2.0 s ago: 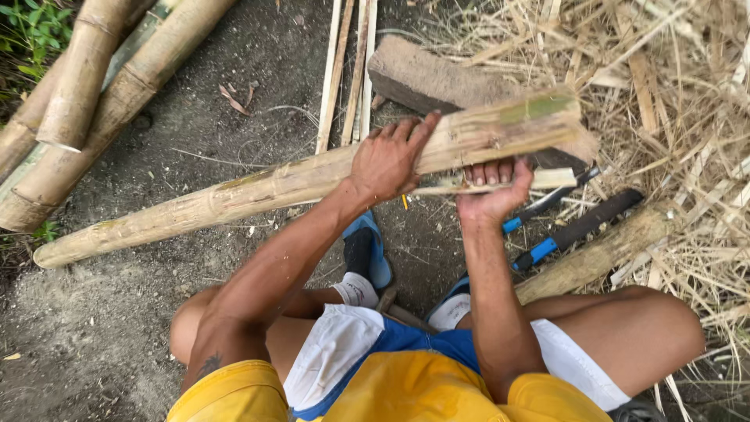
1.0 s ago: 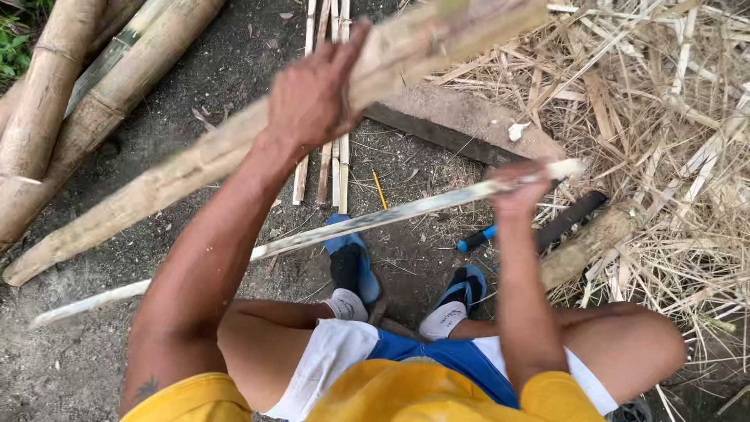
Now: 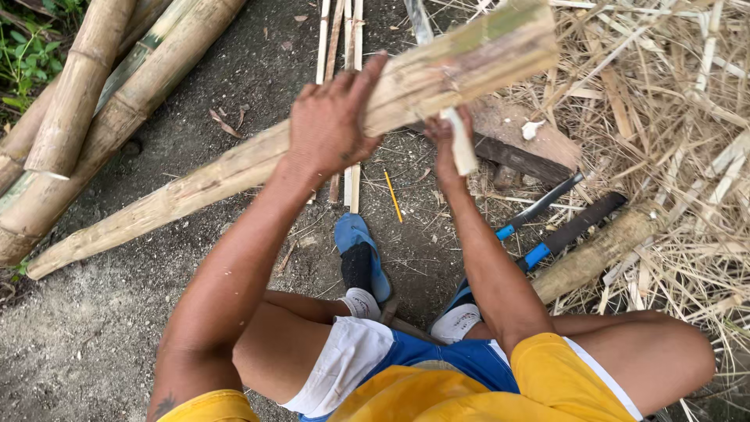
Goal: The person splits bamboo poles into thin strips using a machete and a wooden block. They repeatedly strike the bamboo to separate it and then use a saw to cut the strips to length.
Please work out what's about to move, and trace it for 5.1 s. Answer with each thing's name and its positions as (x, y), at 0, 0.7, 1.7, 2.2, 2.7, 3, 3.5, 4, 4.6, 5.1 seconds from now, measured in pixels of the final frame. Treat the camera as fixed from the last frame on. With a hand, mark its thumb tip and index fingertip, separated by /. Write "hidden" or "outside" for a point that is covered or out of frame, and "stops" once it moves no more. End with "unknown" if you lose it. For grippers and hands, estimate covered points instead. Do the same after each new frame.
long split bamboo piece: (299, 147) (319, 149) (328, 225) (329, 233) (318, 241) (311, 246) (335, 254) (331, 277) stops
thin pale bamboo strip: (428, 47) (334, 66) (334, 66) (334, 66) (334, 66) (334, 66) hidden hidden hidden hidden
cracked bamboo slat: hidden hidden hidden hidden hidden hidden (255, 208) (297, 207) (274, 207) (291, 224)
left hand: (377, 135)/(377, 53) (419, 161)/(421, 82) (506, 144)/(485, 135) (508, 147)/(470, 147) (477, 180)/(495, 123) (466, 122)/(484, 84) (421, 130)/(446, 76) (549, 159)/(537, 101) (557, 40)/(511, 33) (539, 158)/(540, 106)
right hand: (448, 122)/(457, 103) (377, 136)/(379, 121) (540, 168)/(543, 143) (539, 178)/(533, 149) (542, 193)/(529, 183) (536, 217)/(527, 217) (513, 137)/(505, 140) (563, 153)/(551, 142) (584, 195)/(553, 222) (596, 137)/(559, 127)

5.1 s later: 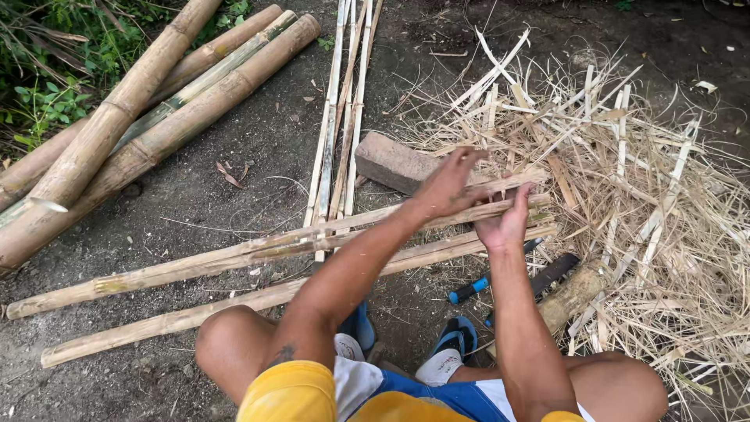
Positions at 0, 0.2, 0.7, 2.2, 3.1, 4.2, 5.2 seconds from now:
long split bamboo piece: (299, 290) (299, 290) (299, 290) (299, 290) (299, 290) (338, 264) (268, 182)
cracked bamboo slat: (281, 246) (299, 239) (470, 197) (446, 220) (402, 138) (347, 123) (347, 123)
left hand: (490, 196)/(488, 158) (402, 226)/(384, 213) (471, 194)/(454, 189) (423, 236)/(425, 215) (424, 217)/(417, 214) (413, 247)/(408, 236) (378, 70)/(353, 85)
right hand: (532, 184)/(505, 175) (540, 189)/(516, 177) (512, 195)/(481, 185) (451, 234)/(445, 230) (430, 222)/(437, 219) (450, 247)/(444, 249) (485, 237)/(472, 252)

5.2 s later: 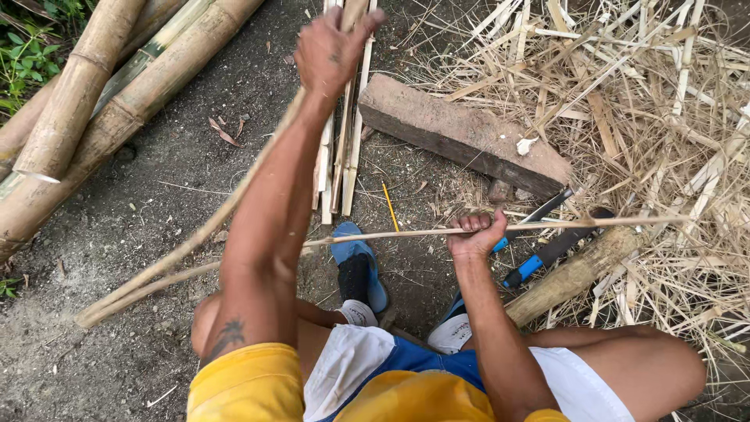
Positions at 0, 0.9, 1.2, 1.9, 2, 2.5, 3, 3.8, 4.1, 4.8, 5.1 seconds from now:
blue-handled machete: (527, 220) (527, 220) (527, 220) (527, 220) (527, 220) (527, 220) (527, 220) (527, 220) (549, 232) (545, 175) (603, 183)
long split bamboo piece: (252, 176) (340, 211) (320, 220) (374, 78) (377, 81) (334, 61) (431, 85) (575, 150) (581, 144) (547, 126) (530, 144)
gray-faced bamboo strip: (387, 236) (340, 218) (321, 225) (378, 76) (381, 80) (350, 66) (443, 89) stops
left hand: (378, 18)/(349, 37) (414, 212)/(420, 177) (411, 214)/(434, 194) (385, 198)/(406, 208) (377, 178)/(394, 195) (299, 169)/(287, 170) (408, 158)/(387, 159) (481, 196)/(487, 197) (517, 186)/(516, 186) (482, 166)/(486, 153) (472, 189)/(475, 180)
right hand: (500, 209)/(485, 226) (432, 183)/(426, 180) (498, 220)/(510, 174) (384, 177)/(390, 174) (378, 171)/(388, 162) (427, 220)/(424, 217) (454, 210)/(449, 208) (500, 251)/(501, 257) (491, 255)/(526, 262) (519, 210)/(514, 206) (570, 214)/(568, 216)

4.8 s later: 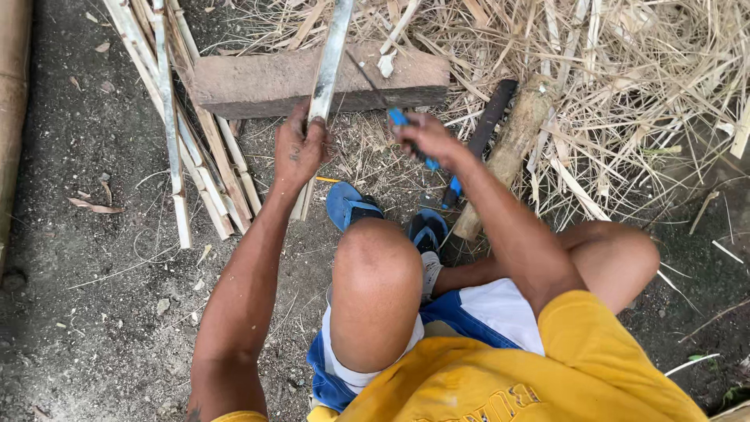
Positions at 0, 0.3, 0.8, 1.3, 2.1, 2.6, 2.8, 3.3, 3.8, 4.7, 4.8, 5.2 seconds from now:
blue-handled machete: (384, 101) (456, 72) (411, 112) (332, 119) (356, 86) (349, 79) (342, 111) (314, 178) (396, 70) (308, 184) (372, 84) (367, 91)
long split bamboo piece: (333, 53) (345, 75) (368, 96) (367, 113) (353, 129) (344, 136) (340, 154) (342, 161) (335, 176) (331, 196) (310, 221) (298, 187)
left hand: (316, 121)/(316, 96) (329, 145)/(330, 128) (344, 181)/(346, 160) (345, 182)/(355, 193) (322, 212)/(330, 222) (323, 231)/(309, 219) (325, 230)/(308, 223) (321, 217)/(316, 222) (281, 298)/(270, 281) (315, 249)/(305, 238) (291, 288)/(280, 278) (331, 253)/(345, 246)
right hand: (399, 131)/(394, 124) (453, 104)/(454, 105) (427, 161)/(435, 155) (390, 151)/(409, 139) (412, 126)/(424, 113) (403, 136)/(412, 115) (386, 155)/(403, 141) (381, 164)/(392, 152) (442, 108)/(453, 98) (371, 204)/(383, 184) (412, 110)/(434, 103) (407, 124)/(426, 109)

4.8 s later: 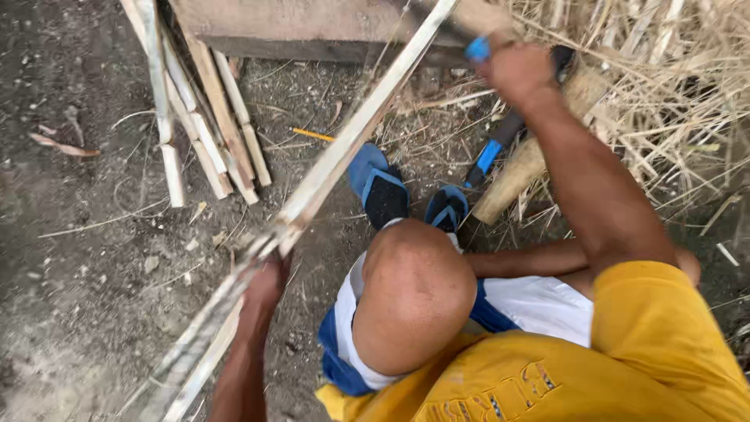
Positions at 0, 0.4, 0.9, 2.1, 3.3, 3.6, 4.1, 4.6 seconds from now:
blue-handled machete: (445, 26) (437, 32) (461, 46) (349, 147) (460, 51) (442, 29) (414, 63) (441, 74)
long split bamboo piece: (328, 176) (340, 153) (340, 153) (356, 155) (391, 95) (381, 101) stops
thin tan bamboo sliver: hidden hidden hidden hidden (392, 41) (363, 9) (343, 5) outside
left hand: (300, 244)/(287, 230) (363, 227)/(377, 219) (469, 292)/(503, 283) (340, 201)/(325, 186) (355, 124)/(353, 120) (344, 74)/(348, 63) (337, 84)/(345, 80) (368, 94)/(370, 69)
right hand: (470, 61)/(497, 55) (457, 75)/(482, 59) (464, 78)/(488, 65) (435, 122)/(453, 111) (459, 109)/(475, 98) (444, 105)/(453, 79) (433, 120)/(441, 124) (456, 133)/(465, 139)

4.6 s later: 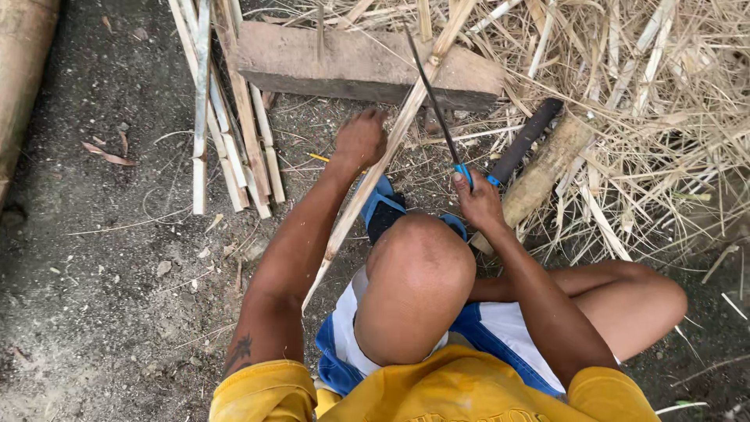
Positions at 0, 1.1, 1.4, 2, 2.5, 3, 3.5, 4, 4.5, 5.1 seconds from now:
blue-handled machete: (443, 123) (443, 102) (480, 102) (450, 99) (536, 76) (379, 180) (529, 71) (429, 122) (448, 106) (537, 70)
long split bamboo piece: (398, 131) (363, 183) (335, 203) (357, 194) (348, 207) (358, 184) (325, 214) (337, 198) (349, 195) (321, 221)
left hand: (379, 137)/(383, 117) (359, 200)/(353, 202) (331, 225)/(328, 217) (356, 211)/(353, 223) (344, 247)/(333, 233) (361, 194)/(359, 196) (322, 235)/(325, 231) (336, 210)/(338, 203) (366, 204)/(357, 174) (323, 232)/(321, 218)
right hand: (455, 173)/(464, 180) (464, 132)/(491, 131) (487, 127)/(506, 112) (469, 134)/(494, 135) (538, 108)/(561, 122) (429, 192)/(446, 180) (528, 102)/(553, 107) (456, 159)/(479, 160) (474, 145)/(497, 148) (533, 96)/(552, 110)

